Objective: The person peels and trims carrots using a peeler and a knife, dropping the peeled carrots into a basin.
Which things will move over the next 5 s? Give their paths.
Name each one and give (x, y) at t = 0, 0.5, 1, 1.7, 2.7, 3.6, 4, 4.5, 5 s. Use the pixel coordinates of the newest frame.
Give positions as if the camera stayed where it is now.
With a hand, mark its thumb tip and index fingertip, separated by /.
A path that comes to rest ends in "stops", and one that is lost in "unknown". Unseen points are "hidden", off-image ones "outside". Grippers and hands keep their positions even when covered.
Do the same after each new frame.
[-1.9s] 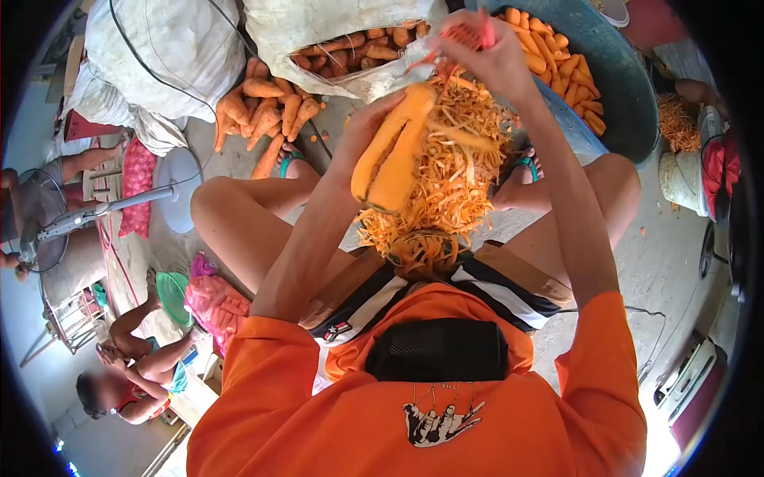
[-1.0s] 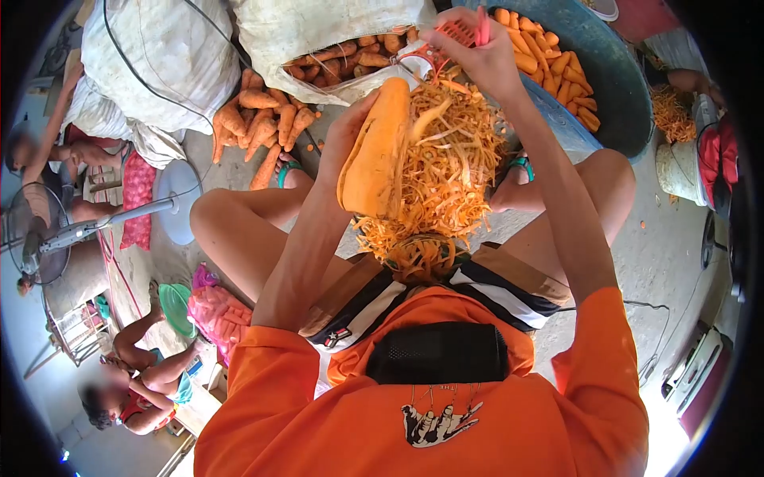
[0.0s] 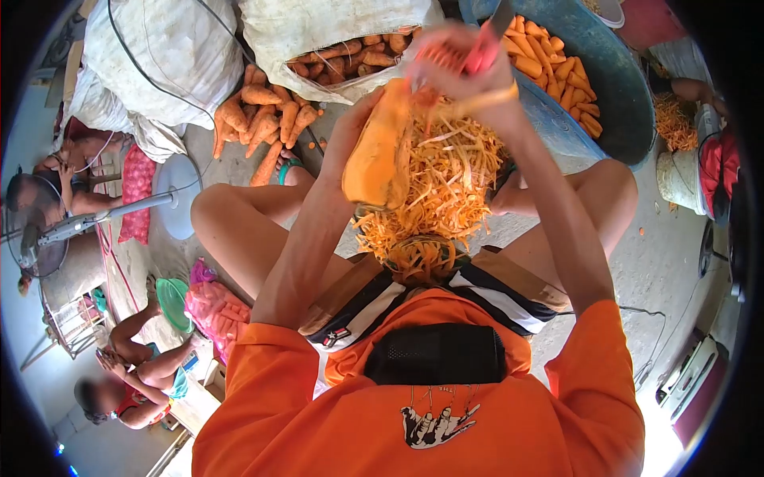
large split carrot: (377, 149) (368, 156) (370, 156) (376, 145) (396, 114) (375, 120) (381, 116) (398, 122) (386, 106)
orange-red peeler: (437, 66) (410, 115) (425, 100) (458, 40) (501, 43) (475, 72) (436, 148) (450, 130) (433, 162)
pink-handled knife: (487, 42) (474, 93) (479, 89) (499, 25) (544, 25) (491, 51) (411, 118) (433, 89) (407, 123)
left hand: (376, 91)/(403, 93) (381, 97)/(409, 88) (371, 98)/(400, 100) (378, 98)/(407, 96) (388, 84)/(385, 84) (341, 85)/(394, 100) (400, 136)/(398, 127) (416, 154)/(411, 144) (412, 141)/(407, 130)
right hand: (412, 54)/(420, 52) (392, 98)/(399, 87) (398, 116)/(408, 100) (449, 29)/(454, 26) (492, 30)/(501, 29) (466, 65)/(477, 58) (426, 132)/(428, 117) (446, 101)/(454, 98) (426, 138)/(426, 125)

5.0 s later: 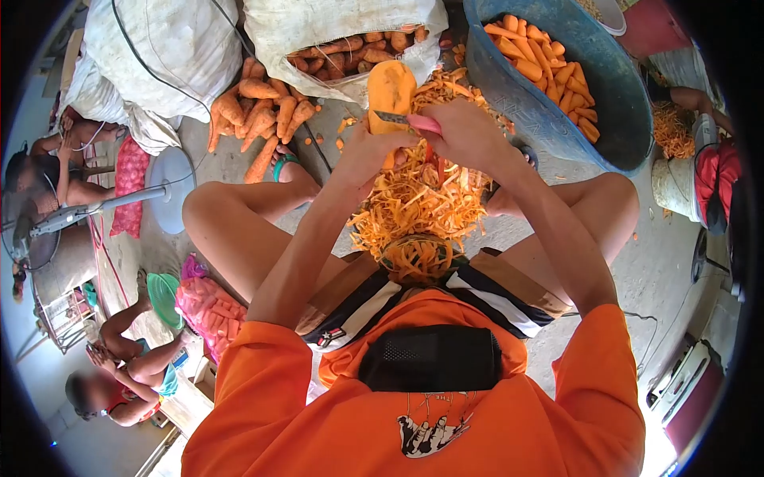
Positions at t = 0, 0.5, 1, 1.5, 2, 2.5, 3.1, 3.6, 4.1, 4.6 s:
large split carrot: (390, 101) (425, 124) (390, 103) (409, 120) (413, 116) (400, 134) (399, 134) (390, 135) (369, 105) (366, 101)
orange-red peeler: (434, 161) (484, 116) (441, 161) (457, 144) (469, 122) (455, 137) (458, 139) (445, 151) (467, 127) (427, 159)
pink-handled knife: (409, 120) (476, 74) (411, 120) (438, 100) (462, 76) (445, 91) (435, 88) (419, 105) (456, 77) (402, 105)
left hand: (415, 138)/(410, 127) (433, 169)/(428, 154) (411, 135)/(405, 127) (420, 154)/(419, 150) (427, 164)/(421, 135) (428, 150)/(413, 112) (421, 155)/(417, 118) (412, 121)/(410, 122) (407, 125)/(378, 80) (395, 117)/(379, 92)
right hand: (428, 136)/(428, 123) (476, 88)/(488, 93) (432, 134)/(433, 124) (449, 107)/(458, 104) (465, 86)/(475, 83) (452, 103)/(461, 98) (452, 107)/(463, 106) (435, 117)/(440, 107) (457, 99)/(472, 99) (412, 121)/(417, 112)

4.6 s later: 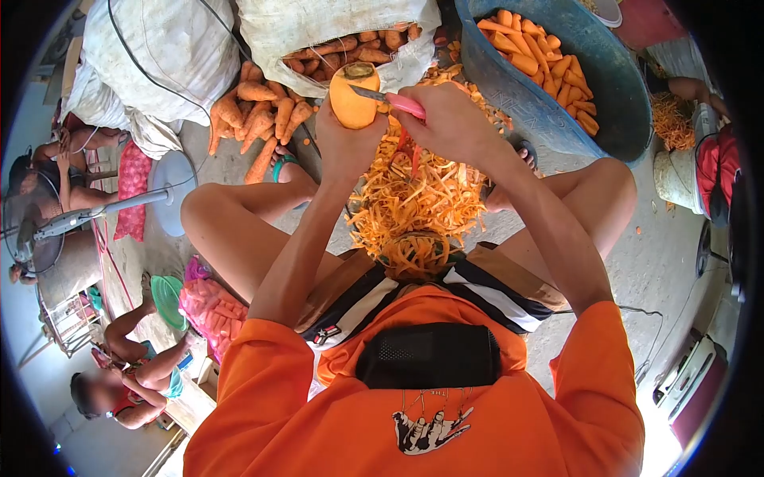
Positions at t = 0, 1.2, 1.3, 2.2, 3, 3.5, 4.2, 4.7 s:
large split carrot: (355, 98) (375, 109) (370, 117) (347, 116) (362, 110) (356, 113) (348, 112) (346, 110)
orange-red peeler: (409, 149) (438, 129) (476, 125) hidden (452, 88) stops
pink-handled knife: (390, 100) (417, 86) (467, 89) (391, 60) (385, 67) (376, 85) (368, 102) (368, 114)
left hand: (383, 113)/(367, 88) (387, 125)/(380, 92) (392, 134)/(381, 98) (291, 79)/(353, 77) (318, 68)/(369, 72) (316, 61)/(364, 76) (308, 61)/(355, 76) (305, 64)/(349, 78)
right hand: (400, 115)/(406, 107) (434, 102)/(443, 100) (469, 103)/(481, 100) (401, 79)/(413, 70) (378, 151)/(401, 82) (376, 171)/(392, 97) (365, 181)/(384, 114) (368, 172)/(388, 122)

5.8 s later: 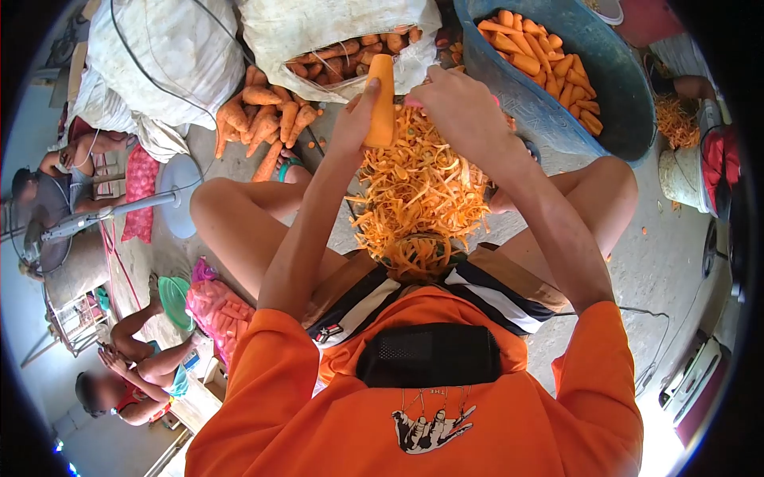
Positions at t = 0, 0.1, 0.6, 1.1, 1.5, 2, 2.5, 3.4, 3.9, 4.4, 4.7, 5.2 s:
large split carrot: (380, 103) (383, 101) (356, 86) (365, 75) (357, 74) (355, 73) (338, 98) (373, 99) (376, 125) (353, 182) (483, 54) hidden
pink-handled knife: (409, 101) (409, 98) (421, 80) (396, 60) (392, 75) (399, 92) (388, 117) (416, 118) (431, 131) (538, 50) (614, 46) (638, 64)
left hand: (378, 81)/(387, 97) (377, 77)/(387, 94) (335, 67)/(359, 71) (338, 57)/(375, 58) (329, 55)/(365, 57) (338, 48)/(366, 57) (310, 75)/(329, 83) (377, 66)/(383, 87) (402, 123)/(378, 119) (374, 163)/(360, 179) (472, 20)/(481, 33) (465, 100)/(457, 99)
right hand: (433, 106)/(425, 103) (433, 104)/(425, 101) (429, 87)/(426, 81) (375, 131)/(405, 70) (372, 130)/(399, 79) (370, 135)/(404, 101) (363, 129)/(392, 125) (402, 141)/(419, 131) (431, 156)/(443, 138) (526, 49)/(528, 33) (620, 9)/(607, 6) (642, 34)/(631, 26)

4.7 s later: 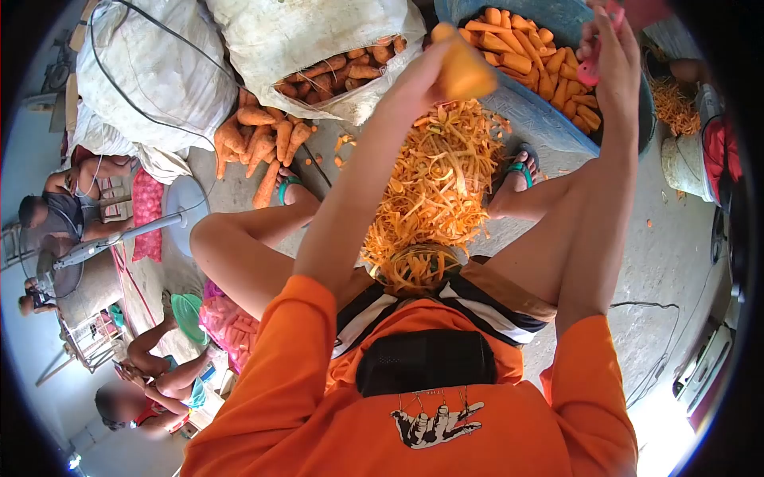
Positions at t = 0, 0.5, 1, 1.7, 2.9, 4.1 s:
orange-red peeler: (446, 96) (446, 96) (445, 99) (486, 51) (424, 102) (405, 111)
pink-handled knife: (599, 48) (628, 63) (594, 45) (530, 21) (421, 79) (438, 71)
smaller carrot: hidden hidden hidden hidden (369, 82) (363, 136)
left hand: (447, 33)/(459, 44) (455, 108)/(447, 107) (446, 108)/(434, 91) (451, 77)/(456, 73) (381, 85)/(376, 80) (350, 101)/(376, 103)
right hand: (604, 5)/(590, 2) (631, 29)/(619, 19) (586, 18)/(576, 18) (492, 38)/(498, 32) (447, 96)/(428, 70) (401, 119)/(405, 100)

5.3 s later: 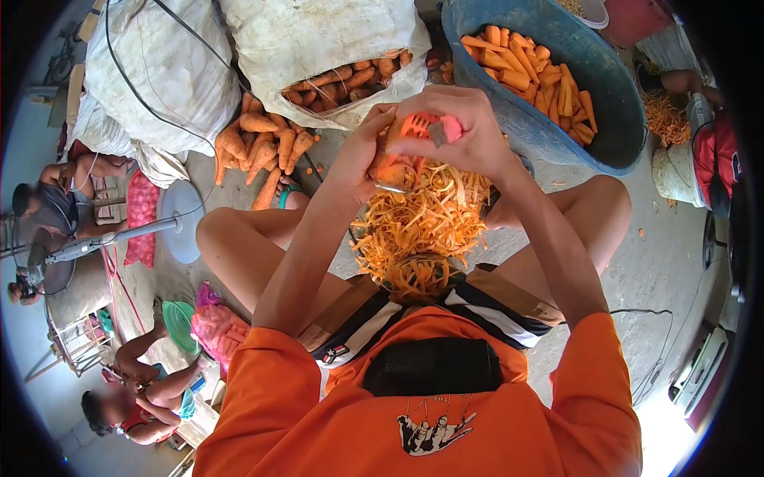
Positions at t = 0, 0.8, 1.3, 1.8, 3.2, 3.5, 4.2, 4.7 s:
orange-red peeler: (408, 141) (419, 106) (432, 96) (416, 109) (449, 81) (454, 74) (431, 120) (460, 65)
pink-handled knife: (444, 131) (441, 77) (455, 73) (432, 80) (487, 74) (494, 67) (468, 110) (495, 54)
smaller carrot: (387, 157) (393, 132) (395, 136) (388, 132) (392, 147) stops
left hand: (387, 104)/(403, 109) (381, 93)/(401, 91) (384, 96)/(394, 98) (382, 93)/(401, 93) (390, 109)/(410, 109) (394, 111)/(411, 109) (390, 105)/(409, 101) (390, 112)/(411, 113)
right hand: (404, 118)/(418, 97) (404, 113)/(418, 89) (417, 98)/(431, 77) (402, 115)/(427, 100) (422, 94)/(434, 84) (440, 72)/(452, 68) (422, 103)/(432, 90) (441, 66)/(454, 61)

